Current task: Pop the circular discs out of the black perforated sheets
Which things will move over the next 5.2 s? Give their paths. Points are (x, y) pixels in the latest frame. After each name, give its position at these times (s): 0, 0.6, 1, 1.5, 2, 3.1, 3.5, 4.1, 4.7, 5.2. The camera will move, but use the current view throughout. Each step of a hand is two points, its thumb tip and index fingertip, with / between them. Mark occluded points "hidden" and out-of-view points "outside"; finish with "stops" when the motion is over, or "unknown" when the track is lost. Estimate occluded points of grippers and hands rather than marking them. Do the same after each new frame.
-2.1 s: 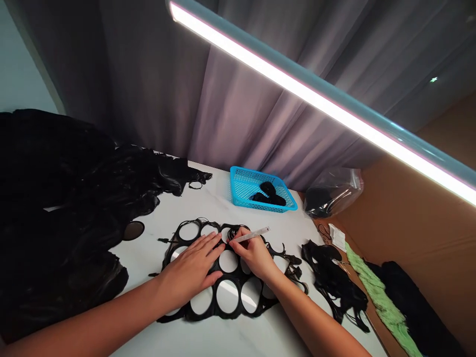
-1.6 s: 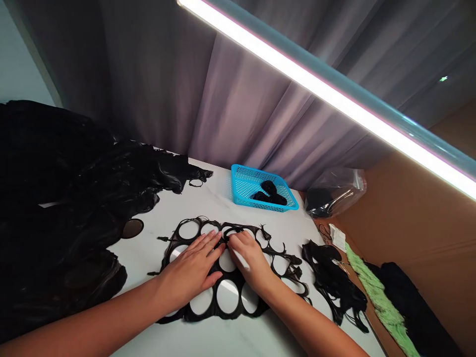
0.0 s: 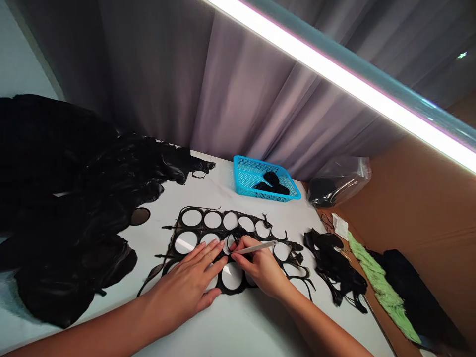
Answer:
white slim craft knife: (255, 248) (271, 224) (276, 245) (262, 289) (271, 288) (235, 298) (238, 291) (234, 310) (239, 287) outside
bunch of thin black rings: (237, 241) (256, 213) (252, 245) (234, 273) (250, 255) (206, 280) (206, 281) (208, 279) (206, 279) (210, 278)
left hand: (217, 287)/(231, 260) (217, 286)/(231, 260) (216, 296)/(229, 279) (210, 320)/(231, 294) (205, 318)/(230, 293) (183, 332)/(202, 302) (181, 334)/(201, 305) (179, 332)/(202, 303) stops
right hand: (234, 253)/(241, 260) (263, 220)/(262, 230) (255, 248)/(260, 257) (238, 289)/(245, 299) (259, 263)/(255, 273) (210, 298)/(219, 305) (210, 298)/(220, 307) (209, 300)/(212, 314) (209, 295)/(222, 305) (209, 309)/(200, 324)

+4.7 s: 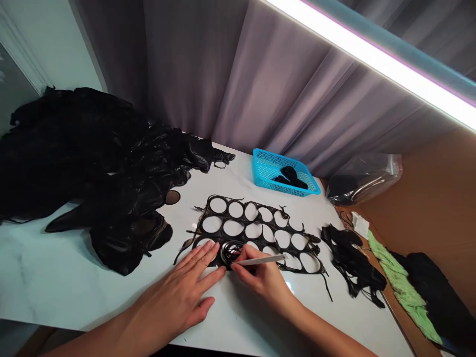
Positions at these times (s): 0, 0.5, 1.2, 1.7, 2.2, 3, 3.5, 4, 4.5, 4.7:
white slim craft knife: (260, 261) (249, 319) (283, 208) (255, 234) (255, 248) (262, 198) (254, 213) (269, 200) (250, 190) (241, 198)
bunch of thin black rings: (231, 252) (233, 253) (260, 216) (239, 227) (241, 226) (244, 203) (241, 207) (255, 190) (227, 199) (221, 202)
left hand: (207, 290)/(227, 269) (206, 291)/(225, 271) (213, 259)/(227, 243) (216, 265)/(231, 243) (214, 264)/(230, 243) (228, 243)/(235, 221) (225, 247)/(232, 225) (223, 246)/(232, 226) (212, 244)/(215, 230) (207, 247)/(215, 230)
right hand: (233, 265)/(245, 274) (232, 277)/(225, 288) (260, 209)/(267, 215) (235, 238)/(242, 245) (235, 243)/(237, 252) (242, 203)/(247, 209) (237, 217)/(242, 222) (261, 195)/(262, 202) (227, 196)/(236, 200) (218, 206)/(225, 211)

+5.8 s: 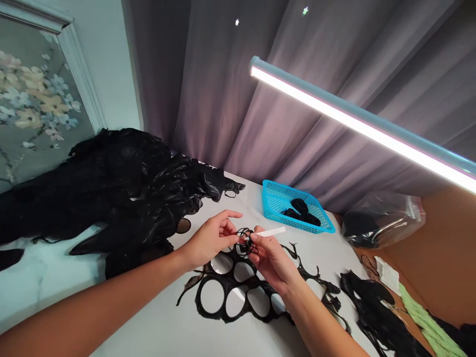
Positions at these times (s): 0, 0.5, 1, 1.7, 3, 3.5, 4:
white slim craft knife: (269, 233) (264, 228) (249, 243) (242, 260) (242, 266) (259, 255) (258, 268)
bunch of thin black rings: (245, 241) (241, 240) (240, 236) (238, 237) (228, 253) (240, 242) (228, 270)
left hand: (239, 238)/(243, 218) (230, 235)/(231, 225) (218, 281)/(227, 265) (218, 280)/(226, 266) (205, 308)/(217, 285) (201, 304)/(218, 286) (200, 332)/(211, 312)
right hand: (251, 234)/(259, 240) (253, 233)/(255, 236) (226, 249)/(231, 254) (225, 256)/(226, 264) (219, 270)/(228, 278) (247, 244)/(248, 255) (226, 279)/(236, 285)

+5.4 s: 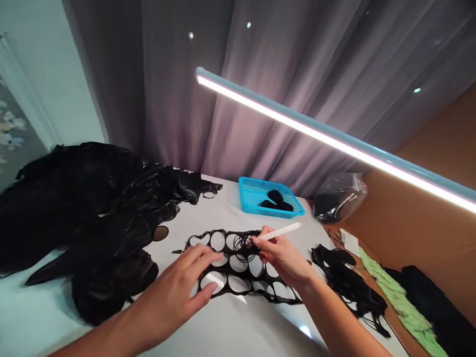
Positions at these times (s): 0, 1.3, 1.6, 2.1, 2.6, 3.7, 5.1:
white slim craft knife: (279, 232) (328, 242) (330, 268) (301, 264) (309, 242) (311, 244) hidden
bunch of thin black rings: (246, 245) (260, 223) (260, 225) (273, 240) (280, 237) (259, 186) (266, 192)
left hand: (211, 282)/(225, 261) (274, 211)/(276, 213) (274, 208)/(277, 217) (277, 237)/(281, 226) (272, 209)/(277, 217) (274, 179)/(270, 179) (177, 204)/(177, 200)
right hand: (254, 238)/(264, 244) (296, 233)/(298, 242) (312, 231)/(296, 233) (279, 238)/(292, 247) (290, 228)/(296, 241) (296, 219)/(301, 232) unknown

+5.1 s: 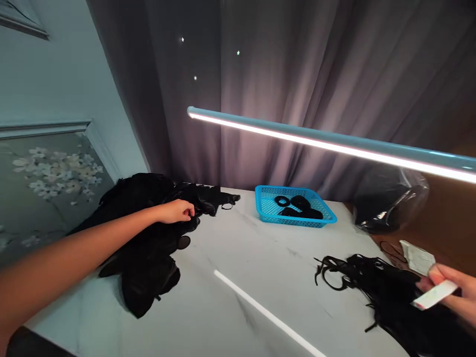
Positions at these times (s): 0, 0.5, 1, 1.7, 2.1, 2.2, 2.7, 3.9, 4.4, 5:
white slim craft knife: hidden (353, 287) (381, 274) (276, 261) (259, 239) (286, 247) (432, 300) (389, 291) (363, 302) (325, 284)
black sheet with empty round holes: hidden (376, 291) (386, 297) (406, 294) stops
black sheet with mesh discs: (152, 253) (154, 246) (142, 224) (209, 277) (209, 279) (212, 276) (249, 295) (257, 261) stops
black-rimmed mesh disc: hidden hidden hidden hidden hidden hidden hidden (317, 269) (337, 278) (292, 261)
left hand: (196, 216)/(197, 212) (178, 203)/(177, 200) (162, 166)/(165, 174) (200, 248)/(192, 255) (196, 262)/(192, 258) (190, 255)/(182, 254) (207, 232)/(196, 231) (300, 315)/(314, 287) (302, 320)/(318, 290) (293, 256)/(287, 257)

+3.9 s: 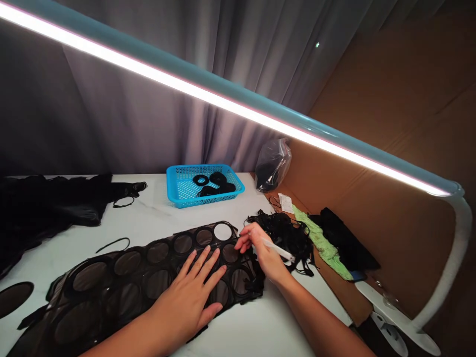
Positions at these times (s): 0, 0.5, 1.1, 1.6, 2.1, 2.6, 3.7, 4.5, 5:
white slim craft knife: (275, 248) (262, 263) (236, 268) (250, 244) (261, 240) (243, 262) (234, 283) (286, 228) (285, 228)
black-rimmed mesh disc: (231, 253) (245, 254) (207, 259) (216, 254) (206, 262) (204, 259) (203, 260) (207, 261) (188, 230)
left hand: (220, 305)/(230, 269) (221, 309)/(233, 271) (208, 252)/(203, 254) (212, 253)/(209, 260) (205, 247)/(202, 256) (210, 251)/(206, 256) (211, 254)/(205, 263) (207, 257)/(206, 263) (189, 221)/(190, 228)
right hand: (248, 232)/(242, 241) (247, 240)/(257, 245) (210, 254)/(222, 250) (219, 248)/(233, 246) (231, 229)/(222, 234) (213, 256)/(219, 263) (214, 261)/(212, 269) (283, 232)/(283, 233) (271, 224)/(278, 230)

